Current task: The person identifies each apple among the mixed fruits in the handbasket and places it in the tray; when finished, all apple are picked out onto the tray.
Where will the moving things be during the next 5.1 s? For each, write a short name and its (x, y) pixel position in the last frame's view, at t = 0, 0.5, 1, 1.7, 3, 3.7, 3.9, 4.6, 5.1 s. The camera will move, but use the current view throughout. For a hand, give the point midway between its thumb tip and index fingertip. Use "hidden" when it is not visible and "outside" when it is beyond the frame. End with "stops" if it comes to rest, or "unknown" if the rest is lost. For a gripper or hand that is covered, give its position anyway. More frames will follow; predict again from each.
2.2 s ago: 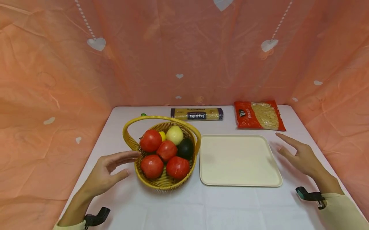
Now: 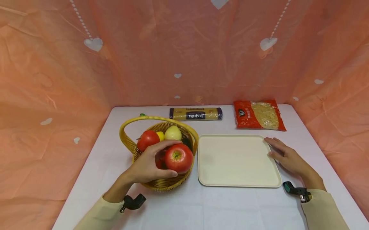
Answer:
red apple: (179, 158) (200, 162) (226, 161) (249, 152) (260, 148) stops
red apple: (148, 165) (148, 165) (148, 165) (148, 165) (148, 165) (148, 165) (148, 165) (156, 172) (162, 174)
left hand: (178, 158) (199, 162) (226, 160) (250, 150) (255, 152) (190, 169) (162, 172) (159, 172) (164, 174)

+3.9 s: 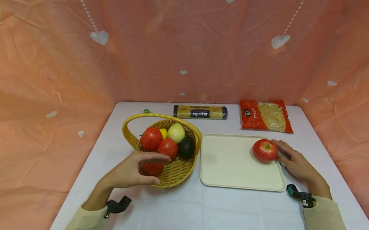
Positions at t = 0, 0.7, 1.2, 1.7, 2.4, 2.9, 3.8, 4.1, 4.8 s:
red apple: (152, 166) (157, 170) (163, 172) (163, 172) (165, 170) (173, 165) (231, 168) (247, 172) (270, 175)
left hand: (163, 170) (160, 169) (165, 171) (164, 171) (166, 170) (173, 164) (231, 168) (248, 172) (270, 174)

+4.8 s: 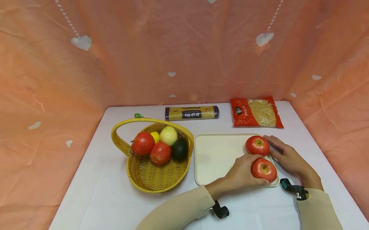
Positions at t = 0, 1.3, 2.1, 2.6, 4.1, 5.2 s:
red apple: (160, 153) (160, 153) (161, 156) (162, 161) (174, 166) (238, 152)
left hand: (263, 170) (192, 167) (167, 155) (163, 160) (176, 166) (239, 150)

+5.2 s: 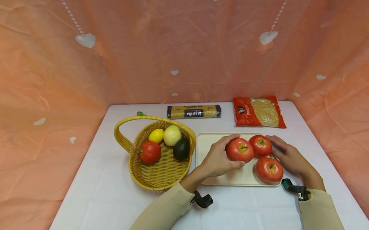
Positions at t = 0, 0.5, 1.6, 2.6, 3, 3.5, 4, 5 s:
red apple: (150, 152) (150, 152) (150, 152) (150, 152) (152, 153) (160, 161) (161, 161) (185, 166)
left hand: (241, 149) (237, 143) (227, 147) (150, 150) (151, 152) (161, 161) (161, 160) (184, 167)

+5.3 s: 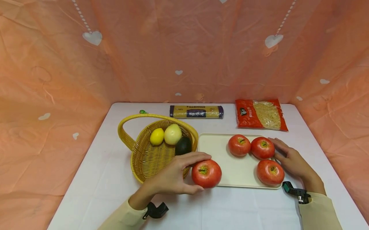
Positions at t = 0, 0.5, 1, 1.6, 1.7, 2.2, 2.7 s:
red apple: (206, 173) (231, 174) (241, 171) (248, 170) stops
left hand: (205, 174) (230, 173) (242, 169) (248, 168) (248, 168) (233, 170) (135, 131)
right hand: (267, 146) (267, 146) (267, 146) (267, 146) (267, 146) (269, 145) (292, 130)

